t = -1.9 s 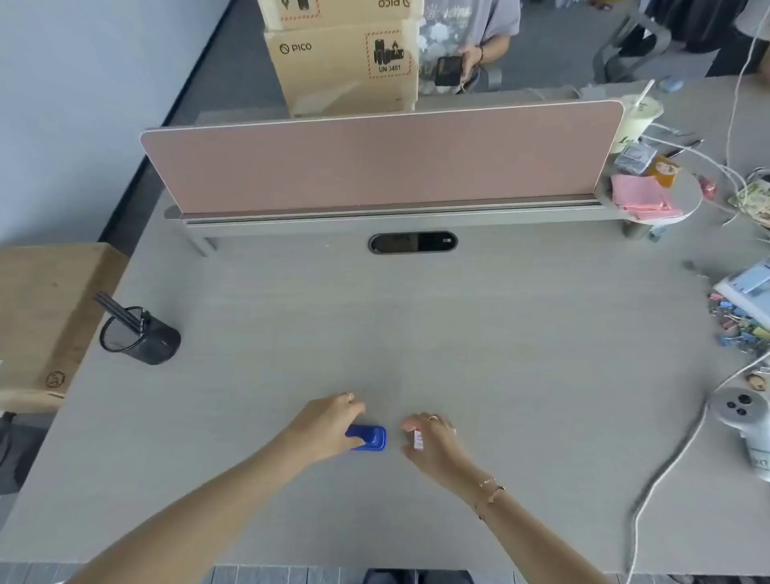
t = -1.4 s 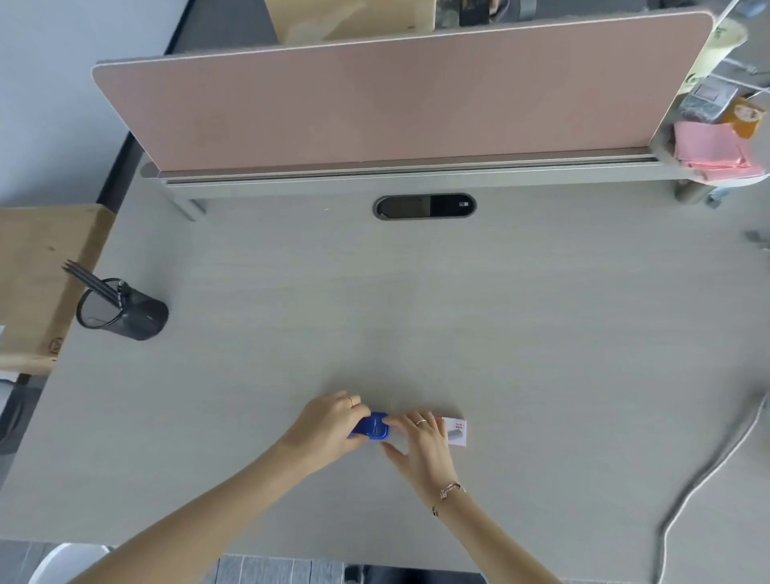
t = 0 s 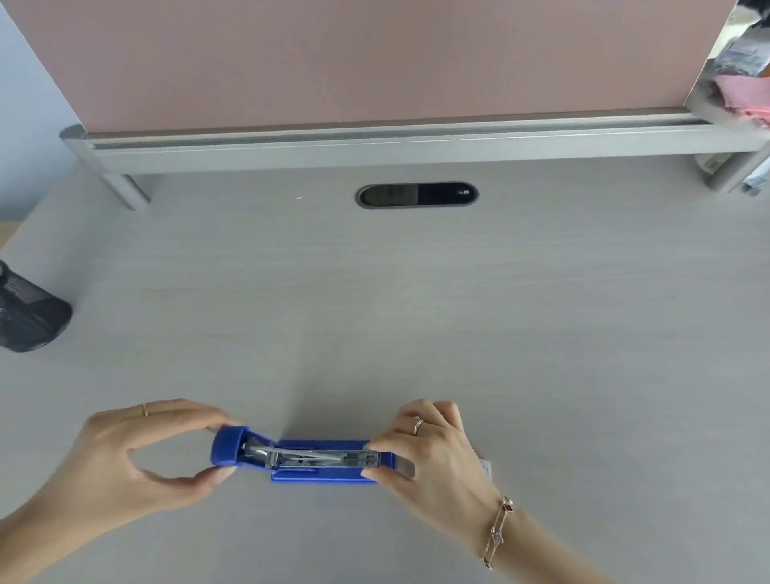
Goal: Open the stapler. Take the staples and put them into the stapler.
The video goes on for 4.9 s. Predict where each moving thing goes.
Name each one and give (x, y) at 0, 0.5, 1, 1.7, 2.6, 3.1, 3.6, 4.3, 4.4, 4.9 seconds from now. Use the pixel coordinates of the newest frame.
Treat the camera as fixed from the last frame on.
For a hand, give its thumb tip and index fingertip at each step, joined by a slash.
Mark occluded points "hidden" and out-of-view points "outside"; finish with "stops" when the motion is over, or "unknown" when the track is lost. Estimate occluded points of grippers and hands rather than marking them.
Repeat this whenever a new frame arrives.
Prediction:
blue stapler: (315, 459) (288, 453) (291, 450) (289, 469) (280, 494) stops
red and white staple box: (484, 467) (484, 467) (484, 467) (484, 467) outside (458, 576) (462, 562) (466, 560) (466, 558) (464, 554)
right hand: (367, 462)/(369, 451) (374, 459)/(376, 443) (372, 469)/(372, 446) (371, 470)/(373, 447) (434, 542)/(440, 456) (466, 508)/(477, 454) (484, 502)/(490, 470) (495, 503)/(501, 471) stops

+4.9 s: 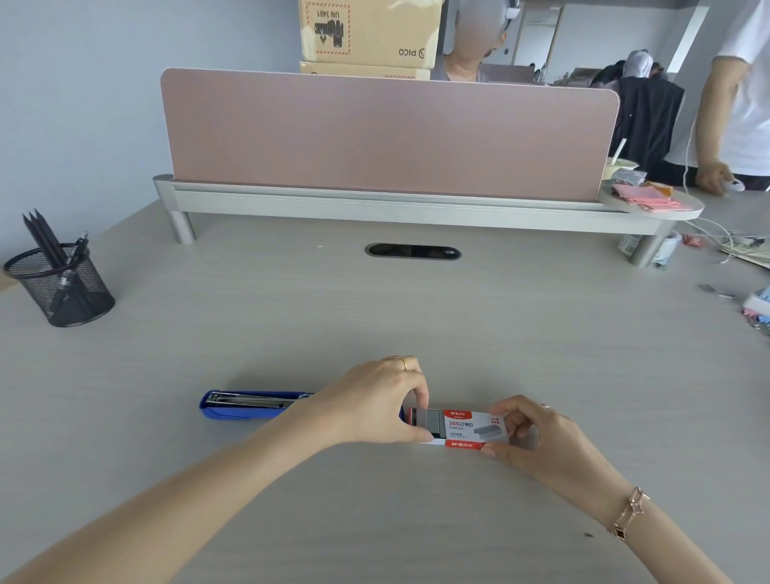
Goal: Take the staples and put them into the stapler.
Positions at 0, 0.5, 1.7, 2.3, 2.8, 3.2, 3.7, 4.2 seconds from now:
blue stapler: (298, 405) (298, 405) (298, 405) (298, 405) (298, 405) (298, 405) (318, 415) (308, 412)
red and white staple box: (462, 429) (460, 430) (407, 437) stops
strip of metal staples: (421, 419) (421, 425) (397, 390) (377, 393) (376, 397) stops
left hand: (433, 432)/(424, 406) (433, 406)/(415, 410) (402, 393)/(392, 375) (379, 401)/(374, 390) (373, 406)/(371, 396) (370, 407)/(372, 394) (327, 415)/(335, 392) (256, 426)/(250, 409)
right hand: (485, 448)/(489, 418) (482, 449)/(488, 421) (403, 401)/(407, 393) (389, 396)/(389, 388) (381, 399)/(382, 391) (380, 399)/(382, 394) (382, 412)/(388, 409) (380, 423)/(389, 400)

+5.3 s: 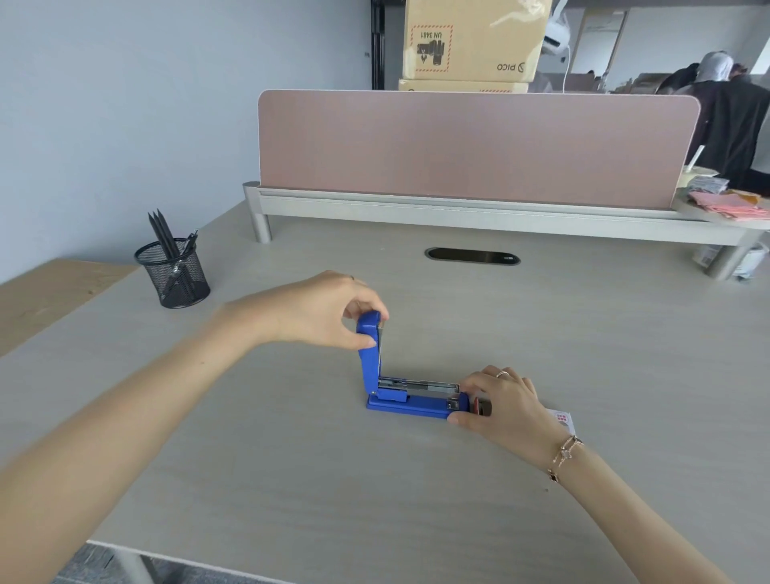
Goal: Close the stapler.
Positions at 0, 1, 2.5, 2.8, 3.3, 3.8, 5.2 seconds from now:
blue stapler: (399, 388) (423, 390) (422, 397) (420, 397) (421, 393) (431, 367) (447, 247)
left hand: (372, 338)/(387, 323) (427, 389)/(431, 369) (410, 389)/(418, 369) (393, 397)/(401, 380) (389, 399)/(396, 383) (399, 377)/(406, 362) (429, 262)/(432, 252)
right hand: (448, 409)/(455, 392) (450, 403)/(458, 379) (450, 392)/(448, 378) (449, 402)/(450, 382) (446, 415)/(472, 406) (454, 386)/(465, 375) (463, 268)/(472, 266)

